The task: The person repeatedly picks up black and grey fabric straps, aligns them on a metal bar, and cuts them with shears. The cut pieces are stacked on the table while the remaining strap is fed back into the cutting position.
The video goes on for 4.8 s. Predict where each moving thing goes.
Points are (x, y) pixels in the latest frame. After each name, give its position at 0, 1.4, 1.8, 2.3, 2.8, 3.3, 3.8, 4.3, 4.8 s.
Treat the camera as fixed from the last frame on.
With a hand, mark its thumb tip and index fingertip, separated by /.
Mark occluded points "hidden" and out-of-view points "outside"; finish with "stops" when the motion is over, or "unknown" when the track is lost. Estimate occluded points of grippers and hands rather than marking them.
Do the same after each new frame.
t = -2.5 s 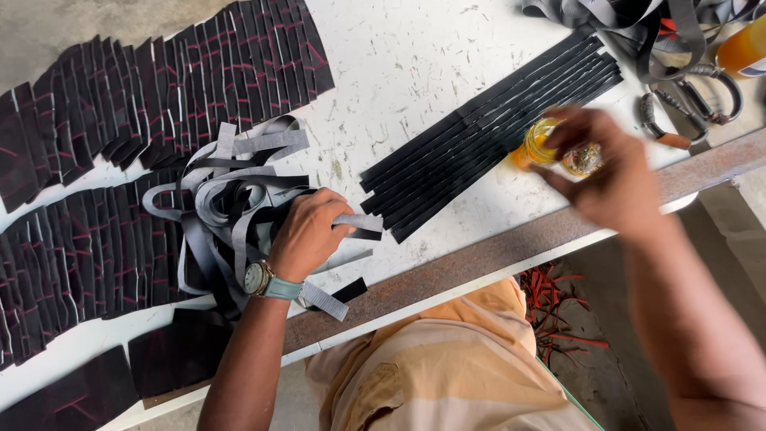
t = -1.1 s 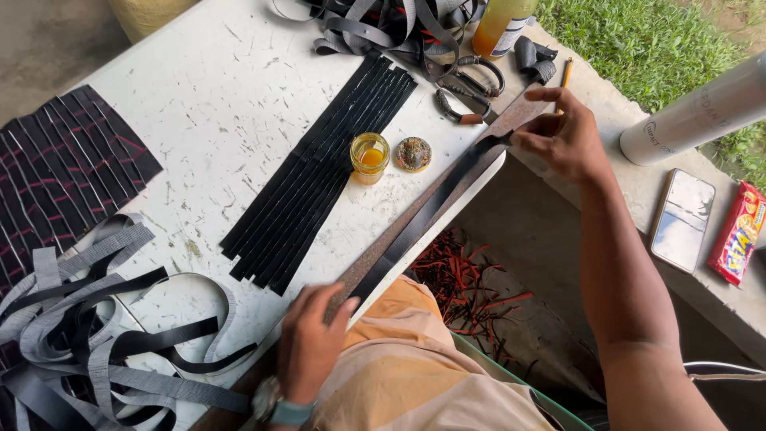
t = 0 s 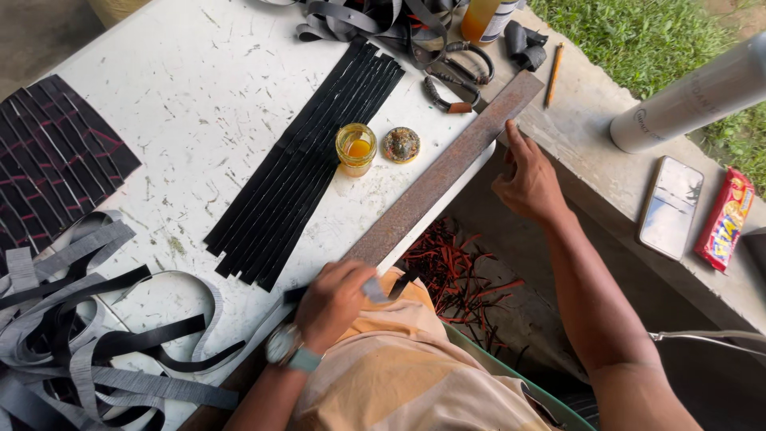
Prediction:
black and grey fabric strap: (373, 289) (281, 332) (276, 331) (282, 334) (286, 334) (346, 271) (360, 258) (416, 218) (408, 203)
left hand: (355, 285)/(371, 270) (275, 313)/(270, 305) (273, 313)/(268, 305) (274, 315)/(270, 305) (283, 312)/(280, 303) (327, 277)/(328, 263) (268, 285)/(262, 279) (323, 302)/(321, 298) (326, 286)/(312, 291)
right hand: (505, 180)/(511, 119) (403, 249)/(395, 241) (385, 308)/(345, 281) (520, 145)/(496, 117) (518, 141)/(515, 105) (400, 271)/(405, 178) (462, 239)/(444, 185) (521, 125)/(530, 92) (503, 109)/(525, 82)

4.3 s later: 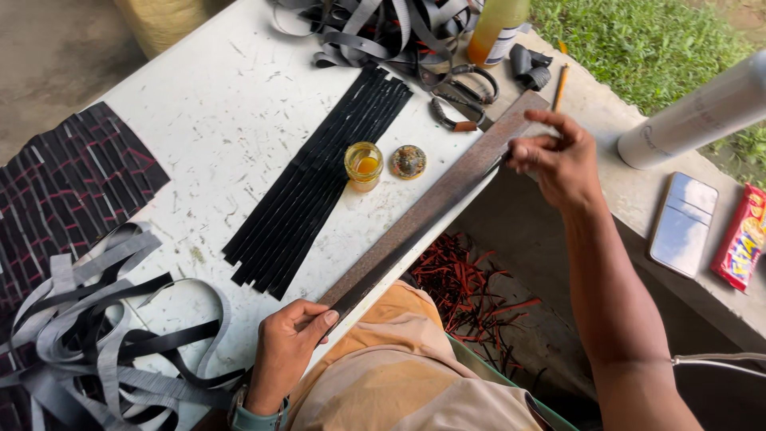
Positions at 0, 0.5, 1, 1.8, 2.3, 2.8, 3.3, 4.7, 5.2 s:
black and grey fabric strap: (421, 235) (415, 222) (414, 236) (405, 233) (410, 230) (417, 215) (417, 215) (414, 222) (411, 219)
left hand: (334, 314)/(333, 312) (337, 300)/(324, 304) (352, 335)/(338, 323) (335, 312)/(327, 295) (333, 307)/(322, 292) (331, 303)/(325, 299) (327, 303)/(316, 298) (328, 307)/(311, 303) (328, 304)/(309, 299)
right hand: (519, 148)/(526, 118) (504, 134)/(523, 109) (486, 137)/(500, 98) (369, 205)/(353, 173) (434, 191)/(408, 158) (530, 173)/(531, 120) (523, 169)/(525, 114) (464, 178)/(518, 113) (463, 179)/(513, 114)

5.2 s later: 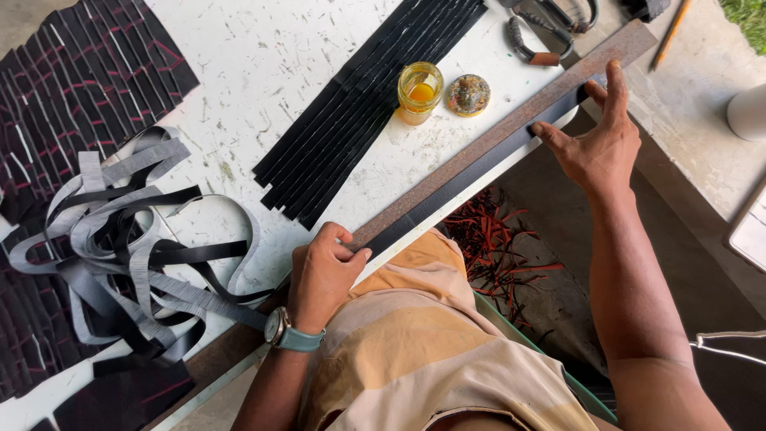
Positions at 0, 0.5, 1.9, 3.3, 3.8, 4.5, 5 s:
right hand: (533, 138)/(618, 66) (589, 160)/(606, 96) (526, 217)/(523, 156) (463, 102)/(423, 99) (459, 98)/(427, 114) (502, 255)/(512, 163) (486, 254)/(487, 174)

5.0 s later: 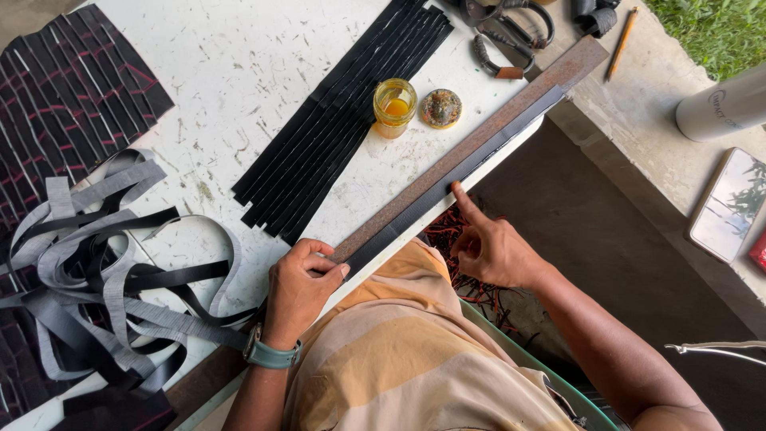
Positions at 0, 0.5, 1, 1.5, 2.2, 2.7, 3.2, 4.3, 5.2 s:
black and grey fabric strap: (450, 180) (451, 182) (450, 183) (439, 188) (447, 185) (484, 166) (343, 88) (305, 100) (306, 96)
left hand: (345, 267)/(332, 252) (346, 266)/(331, 254) (344, 268)/(331, 255) (338, 271)/(326, 255) (343, 269)/(333, 253) (365, 273)/(354, 257) (224, 213)/(200, 200) (212, 191)/(189, 177) (269, 286)/(264, 287)
right hand: (467, 256)/(462, 179) (423, 289)/(398, 237) (393, 307)/(363, 270) (472, 224)/(466, 209) (550, 104)/(577, 38) (603, 67)/outside outside (384, 7)/outside (328, 271)/(294, 199)

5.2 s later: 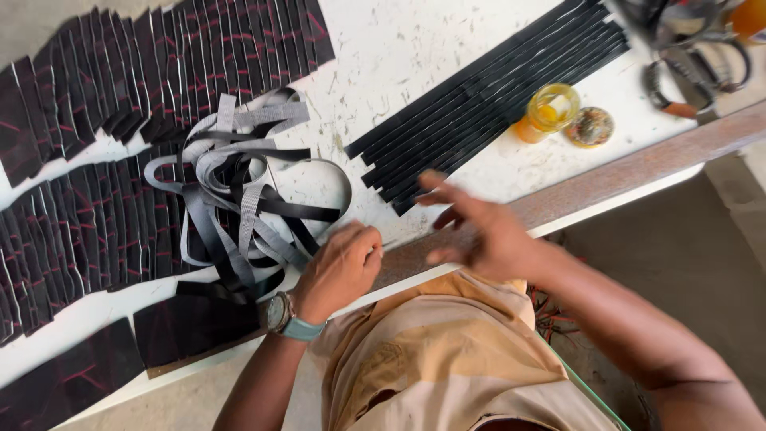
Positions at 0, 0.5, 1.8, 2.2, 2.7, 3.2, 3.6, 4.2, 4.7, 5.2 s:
black and grey fabric strap: (345, 204) (414, 246) (567, 206) (570, 211) (569, 206) (567, 204) (565, 200) (566, 200) (573, 199) (566, 205)
left hand: (378, 248)/(373, 247) (440, 253)/(437, 241) (463, 252)/(454, 243) (464, 247)/(454, 236) (473, 249)/(468, 240) (466, 245)/(457, 228) (462, 240)/(451, 225) (462, 243)/(451, 228) (466, 245)/(452, 226) (466, 241)/(454, 221)
right hand: (439, 252)/(435, 175) (539, 203)/(546, 160) (669, 130)/(669, 76) (585, 123)/(540, 128) (713, 157)/(695, 121) (731, 223)/outside (718, 204)/outside (664, 239)/(699, 165) (622, 261)/(623, 194) (583, 127)/(571, 107)

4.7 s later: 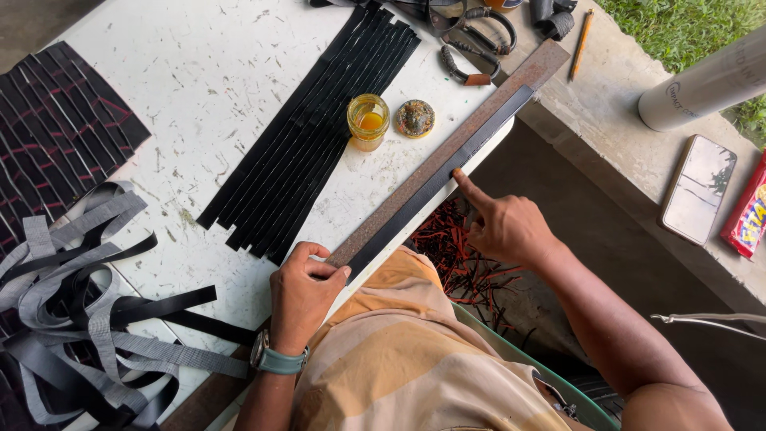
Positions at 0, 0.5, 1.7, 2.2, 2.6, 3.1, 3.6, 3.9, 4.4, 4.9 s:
black and grey fabric strap: (436, 182) (426, 193) (436, 180) (436, 181) (439, 177) (433, 185) (429, 173) (364, 118) (273, 108) (275, 109)
left hand: (345, 269)/(326, 256) (343, 266)/(324, 251) (342, 267)/(326, 249) (341, 267)/(325, 250) (341, 264)/(326, 249) (341, 274)/(326, 251) (330, 271)/(313, 258) (230, 256)/(209, 237) (188, 202)/(159, 189) (192, 203)/(167, 190)
right hand: (481, 227)/(458, 169) (398, 126)/(381, 112) (425, 290)/(398, 227) (390, 305)/(362, 269) (404, 310)/(362, 289) (527, 91)/(544, 24) (537, 74)/(549, 7) outside (359, 1)/outside (352, 6)/outside

